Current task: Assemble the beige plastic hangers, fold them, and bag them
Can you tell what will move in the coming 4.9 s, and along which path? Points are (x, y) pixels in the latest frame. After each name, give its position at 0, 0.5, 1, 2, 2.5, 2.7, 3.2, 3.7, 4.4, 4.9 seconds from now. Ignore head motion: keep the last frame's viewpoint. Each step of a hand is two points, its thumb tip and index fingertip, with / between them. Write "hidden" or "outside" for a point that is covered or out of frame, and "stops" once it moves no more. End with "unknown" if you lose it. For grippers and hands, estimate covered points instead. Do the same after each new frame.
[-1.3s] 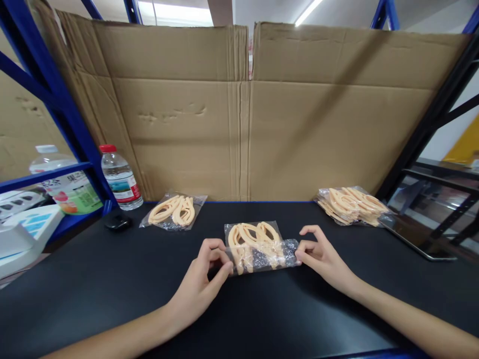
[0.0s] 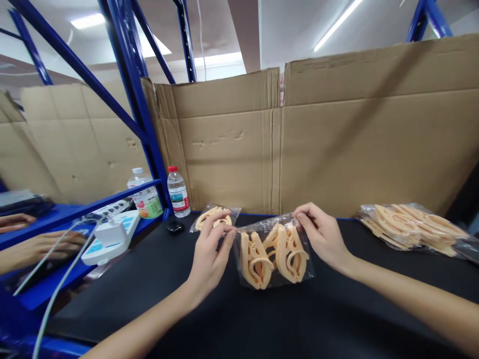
clear bag of beige folded hangers: (273, 254) (210, 210) (214, 217) (218, 213) stops
clear bag of beige folded hangers: (410, 222) (410, 222) (410, 222) (430, 213) (428, 211) (417, 210) (338, 206) (280, 250) (282, 253) (306, 233)
left hand: (231, 232)/(236, 236) (196, 183)/(196, 183) (206, 200)/(201, 198) (382, 211)/(375, 211) (398, 204)/(394, 207) unknown
right hand: (298, 214)/(296, 220) (231, 182)/(231, 183) (236, 201)/(240, 200) (439, 193)/(443, 192) unknown

